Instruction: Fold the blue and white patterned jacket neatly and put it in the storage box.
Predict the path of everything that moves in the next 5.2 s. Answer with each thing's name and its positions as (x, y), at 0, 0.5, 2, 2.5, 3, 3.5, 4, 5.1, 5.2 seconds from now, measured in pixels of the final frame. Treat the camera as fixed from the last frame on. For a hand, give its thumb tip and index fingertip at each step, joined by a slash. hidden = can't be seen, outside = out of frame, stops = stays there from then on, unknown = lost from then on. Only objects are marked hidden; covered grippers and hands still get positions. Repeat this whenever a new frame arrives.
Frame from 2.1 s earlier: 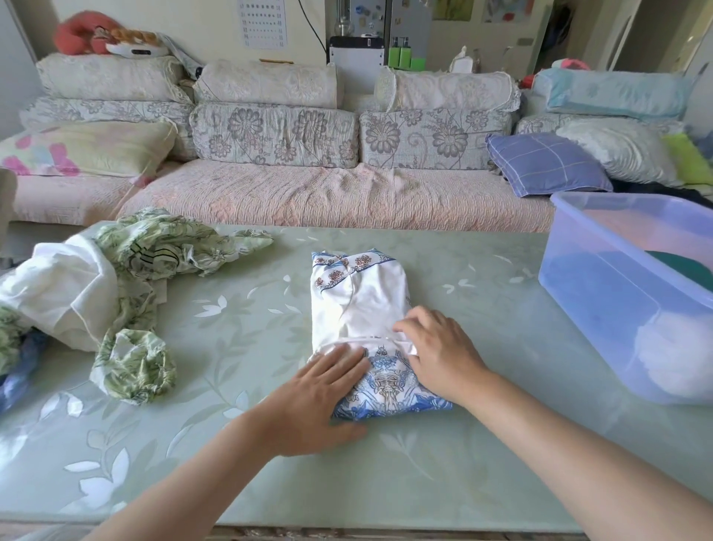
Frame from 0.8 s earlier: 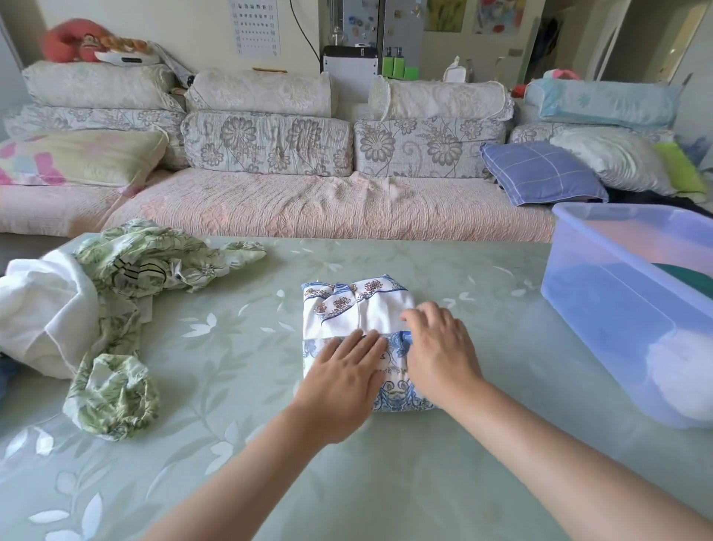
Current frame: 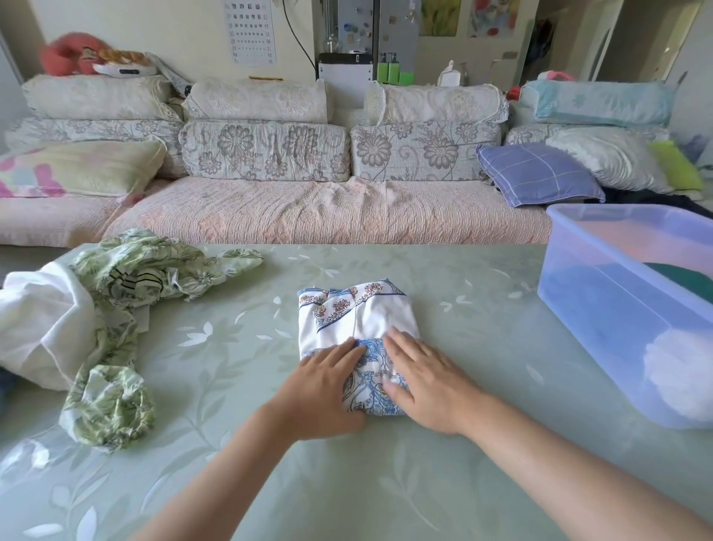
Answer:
blue and white patterned jacket: (360, 346) (361, 368) (356, 388) (347, 361) (348, 365) (359, 347) (571, 251) (711, 291) outside
left hand: (366, 419)/(366, 343) (322, 395)/(324, 395) (319, 382)/(316, 385) (364, 370)/(359, 331) (337, 392)/(345, 328) (326, 349)/(352, 317) (499, 264)/(537, 223) (683, 303)/(680, 261) (675, 269)/(683, 256)
right hand: (381, 385)/(388, 333) (406, 383)/(424, 382) (380, 382)/(378, 340) (376, 339)/(362, 324) (379, 381)/(349, 324) (394, 351)/(364, 328) (614, 274)/(567, 226) outside/(693, 266) outside/(696, 260)

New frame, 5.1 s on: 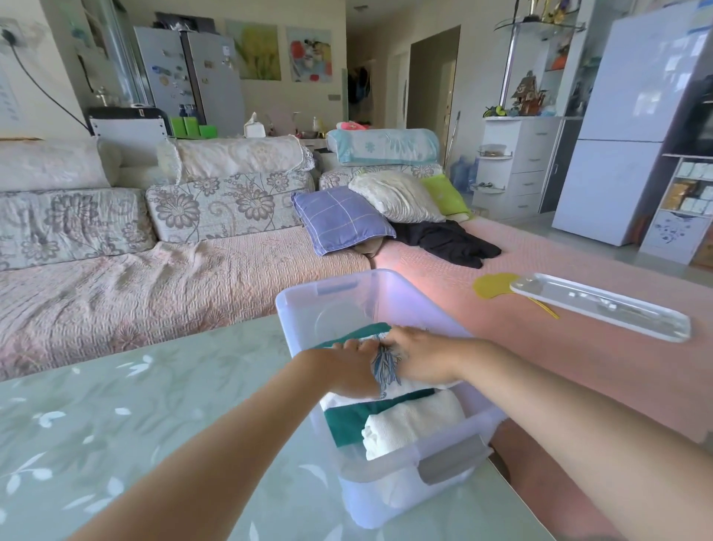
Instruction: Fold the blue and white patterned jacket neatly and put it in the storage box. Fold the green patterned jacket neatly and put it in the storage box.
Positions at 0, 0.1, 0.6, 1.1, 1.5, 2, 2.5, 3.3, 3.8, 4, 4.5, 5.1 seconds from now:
blue and white patterned jacket: (385, 374) (385, 376) (390, 394) (390, 397) (378, 354) (348, 321) (347, 320) (339, 330) stops
left hand: (369, 389)/(376, 337) (358, 357)/(375, 333) (368, 378)/(367, 359) (371, 410)/(355, 382) (350, 349)/(354, 342) (319, 320)/(322, 300) (315, 306)/(325, 288) (285, 280)/(298, 262) outside outside outside outside
right hand: (399, 365)/(384, 341) (407, 350)/(384, 336) (412, 374)/(382, 346) (410, 397)/(395, 361) (402, 342)/(391, 320) (376, 307)/(362, 290) (373, 296)/(350, 281) (316, 270)/(312, 266) outside/(8, 408) outside outside outside

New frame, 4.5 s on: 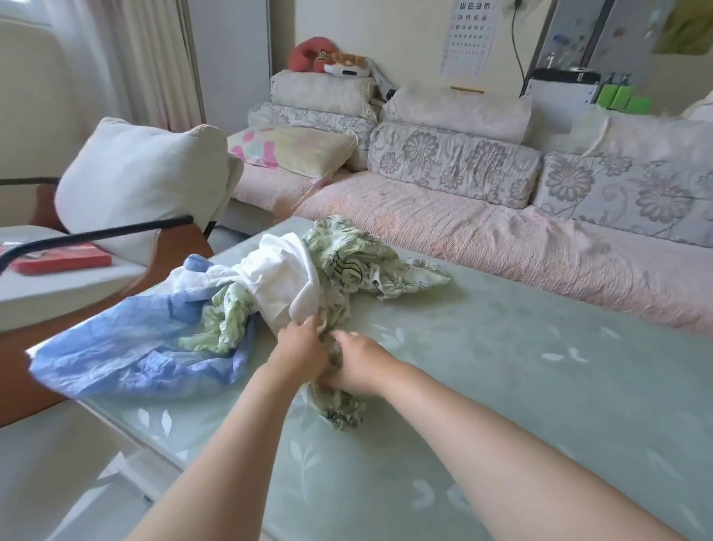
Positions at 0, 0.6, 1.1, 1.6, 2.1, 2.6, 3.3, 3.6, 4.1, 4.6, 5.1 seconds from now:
green patterned jacket: (343, 284) (371, 306) (413, 335) (475, 368) (494, 387) (513, 395) (536, 467) (527, 460) (562, 476) (538, 476) (515, 470)
left hand: (319, 347)/(319, 321) (405, 353)/(415, 326) (523, 407)/(548, 395) (482, 418)/(494, 373) (636, 498)/(634, 509) (500, 434)/(514, 442) (480, 418)/(510, 364) (530, 395)/(524, 406) (641, 387)/(606, 427) (519, 400)/(503, 396) (549, 459)/(603, 412)
right hand: (318, 375)/(330, 339) (492, 359)/(466, 356) (516, 424)/(510, 356) outside (637, 517)/(612, 430) (709, 528)/(648, 464) outside (586, 457)/(577, 372) (705, 387)/outside (616, 454)/(581, 432) (559, 494)/(563, 393)

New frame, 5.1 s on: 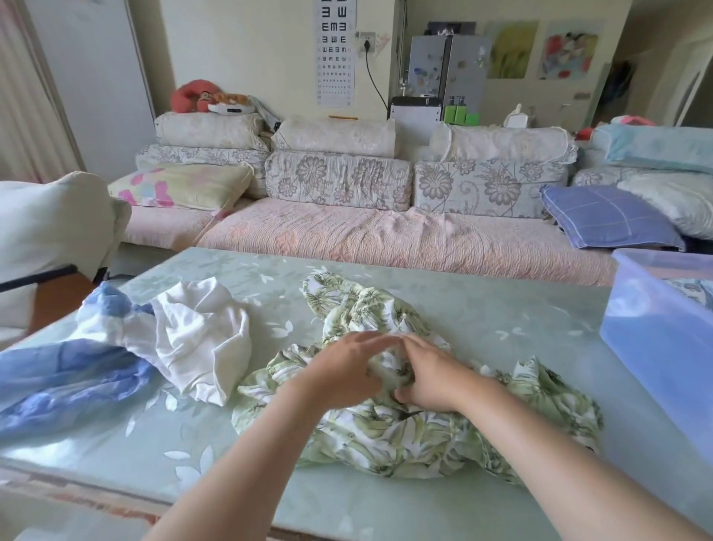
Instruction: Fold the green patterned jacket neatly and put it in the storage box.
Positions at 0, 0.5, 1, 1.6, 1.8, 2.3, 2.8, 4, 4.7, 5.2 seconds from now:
green patterned jacket: (384, 402) (384, 392) (381, 388) (364, 383) (368, 387) (347, 380) (346, 381) (425, 427) (441, 448) (422, 445)
left hand: (374, 371)/(403, 328) (333, 305)/(350, 301) (378, 329)/(405, 312) (392, 374)/(426, 318) (366, 349)/(394, 338) (350, 417)/(367, 315) (315, 372)/(355, 350) (380, 388)/(393, 341) (429, 443)/(423, 458) (351, 367)/(352, 378)
right hand: (389, 395)/(391, 328) (451, 380)/(446, 369) (412, 366)/(419, 316) (446, 372)/(415, 343) (393, 391)/(450, 320) (385, 357)/(368, 342) (390, 396)/(366, 373) (468, 387)/(424, 361) (458, 436)/(466, 448) (433, 390)/(417, 397)

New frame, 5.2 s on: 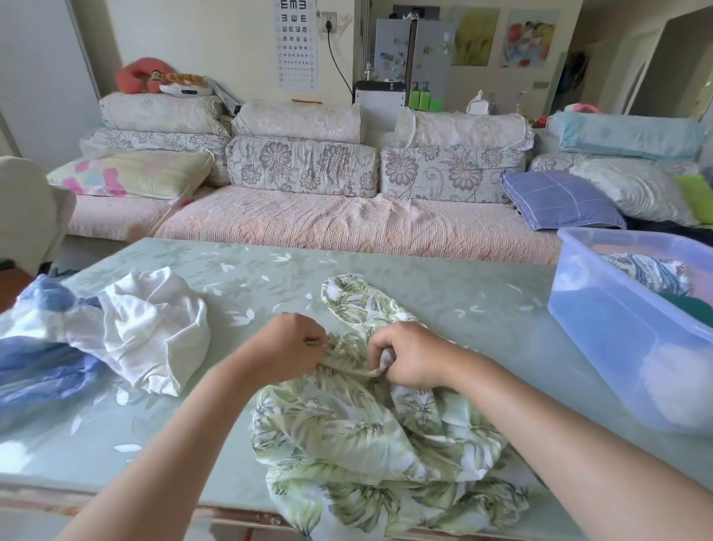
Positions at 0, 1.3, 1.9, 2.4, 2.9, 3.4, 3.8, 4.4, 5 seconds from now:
green patterned jacket: (377, 418) (344, 373) (352, 375) (354, 378) (362, 382) (353, 373) (362, 373) (368, 367) (394, 373)
left hand: (307, 348)/(308, 359) (247, 301)/(264, 276) (227, 322)/(229, 315) (238, 311)/(239, 314) (365, 363)/(379, 338) (315, 311)/(325, 302) (384, 371)/(394, 318) (321, 443)/(351, 361) (293, 351)/(329, 317)
right hand: (387, 366)/(372, 373) (352, 279)/(349, 248) (367, 298)/(377, 296) (377, 294)/(399, 298) (420, 310)/(401, 298) (418, 326)/(398, 325) (493, 296)/(482, 298) (462, 342)/(424, 342) (512, 364)/(502, 374)

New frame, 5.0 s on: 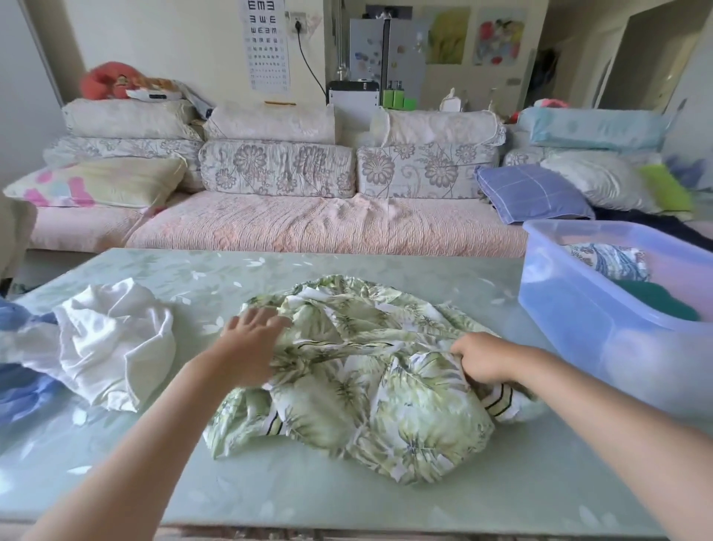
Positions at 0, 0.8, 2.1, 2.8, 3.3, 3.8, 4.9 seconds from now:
green patterned jacket: (362, 374) (375, 363) (367, 323) (372, 315) (369, 309) (369, 287) (360, 350)
left hand: (258, 358)/(295, 321) (312, 356)/(350, 355) (332, 276)/(343, 257) (342, 391)/(341, 373) (318, 327)/(326, 329) (335, 307)/(348, 290) (264, 356)/(261, 361)
right hand: (479, 358)/(469, 368) (434, 373)/(417, 382) (391, 268)/(376, 252) (422, 381)/(421, 352) (436, 324)/(433, 331) (390, 320)/(380, 282) (431, 370)/(425, 370)

